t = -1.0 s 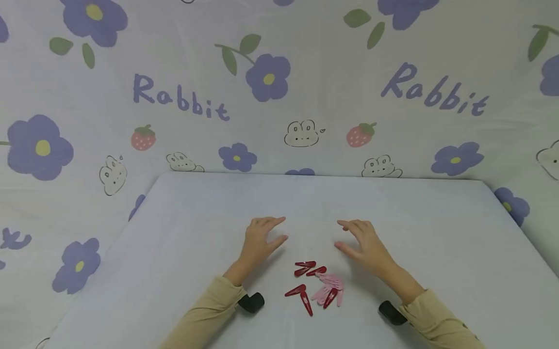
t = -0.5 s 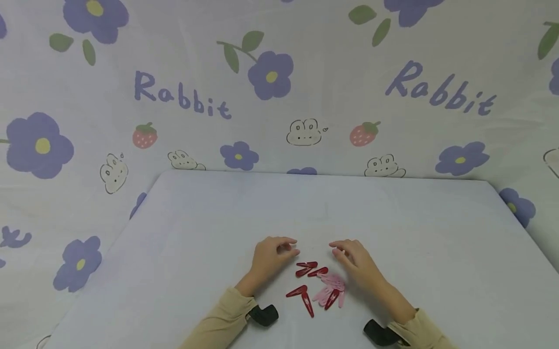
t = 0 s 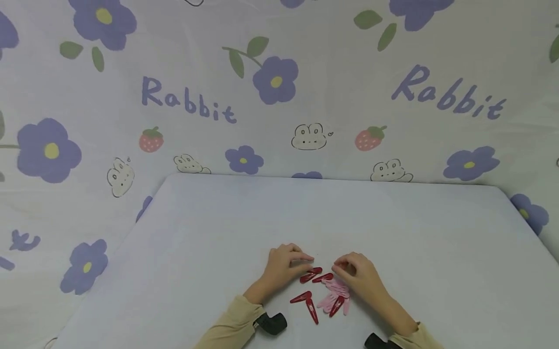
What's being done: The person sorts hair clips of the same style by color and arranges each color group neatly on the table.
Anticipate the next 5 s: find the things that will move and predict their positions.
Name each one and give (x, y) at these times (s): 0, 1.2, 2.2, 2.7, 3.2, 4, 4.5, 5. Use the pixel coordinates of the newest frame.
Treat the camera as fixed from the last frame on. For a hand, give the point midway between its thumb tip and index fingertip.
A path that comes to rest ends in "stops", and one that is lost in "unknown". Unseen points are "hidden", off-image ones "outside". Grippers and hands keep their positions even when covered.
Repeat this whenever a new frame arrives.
red snap hair clip: (314, 269) (311, 269) (309, 266) (294, 253) (285, 240) (276, 204) (273, 197) (274, 196)
left hand: (315, 255) (314, 260) (311, 259) (299, 247) (291, 233) (281, 200) stops
right hand: (333, 258) (330, 268) stops

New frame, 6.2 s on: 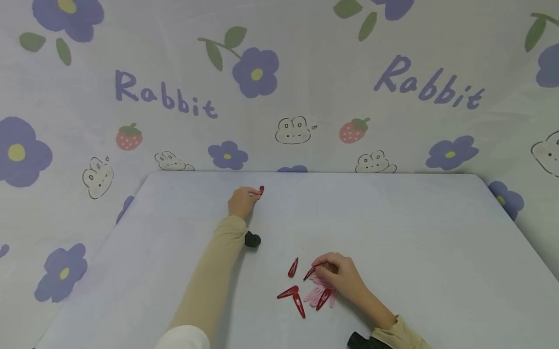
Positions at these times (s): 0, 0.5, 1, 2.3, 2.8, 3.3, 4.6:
red snap hair clip: (310, 272) (313, 270) (316, 269) (311, 239) (295, 216) (286, 204) (277, 195)
right hand: (317, 259) (317, 256) (319, 255) (313, 231) (299, 210) (290, 201) (282, 191)

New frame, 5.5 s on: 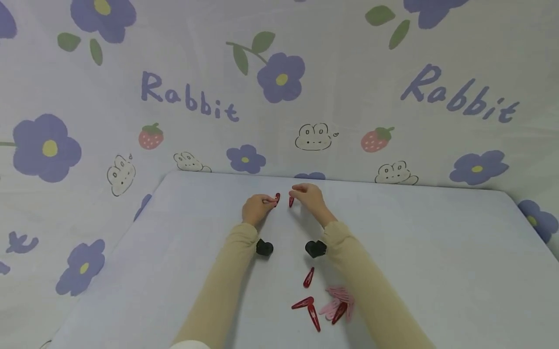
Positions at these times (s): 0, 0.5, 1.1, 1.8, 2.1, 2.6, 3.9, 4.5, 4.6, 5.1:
red snap hair clip: (308, 278) (308, 278) (308, 278) (309, 276) (310, 279) (312, 267) (314, 255) (314, 224) (314, 220) (309, 209)
right hand: (295, 189) (310, 210) (315, 246) (310, 265) (313, 268) (316, 259) (319, 248) (318, 221) (318, 217) (312, 208)

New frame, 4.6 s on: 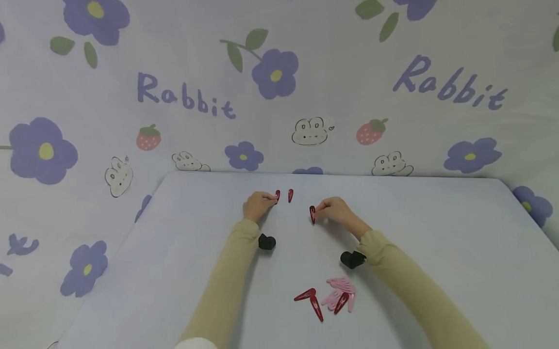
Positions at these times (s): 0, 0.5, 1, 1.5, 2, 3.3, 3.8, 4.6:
red snap hair clip: (313, 214) (307, 204) (304, 197) (304, 196) hidden (304, 194) stops
right hand: (317, 211) (311, 202) (307, 196) (307, 195) unknown

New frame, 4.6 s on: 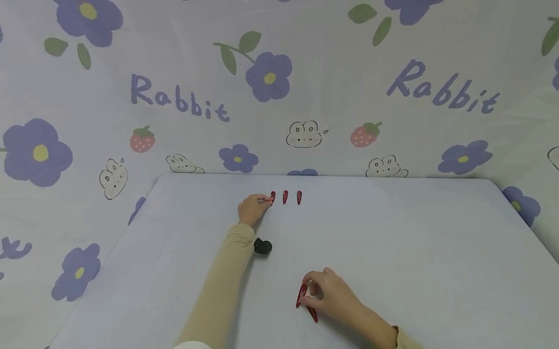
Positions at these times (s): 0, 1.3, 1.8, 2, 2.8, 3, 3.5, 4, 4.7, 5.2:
red snap hair clip: (301, 295) (299, 296) (296, 298) (300, 283) (315, 221) (315, 210) (313, 205) (313, 199) stops
right hand: (305, 283) (300, 282) (299, 280) (302, 268) (315, 213) (316, 204) (316, 200) (314, 196) (316, 196) (320, 192)

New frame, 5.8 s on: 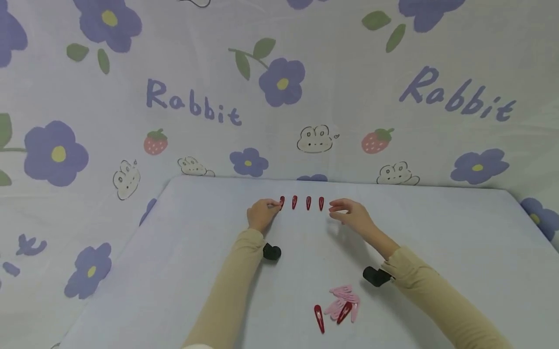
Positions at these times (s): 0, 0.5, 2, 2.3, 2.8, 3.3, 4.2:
red snap hair clip: (320, 318) (320, 318) (316, 317) (310, 319) (310, 320) (320, 274) (334, 208)
right hand: (330, 205) (325, 257) (316, 302) (313, 307) (312, 301) (320, 264) (335, 204)

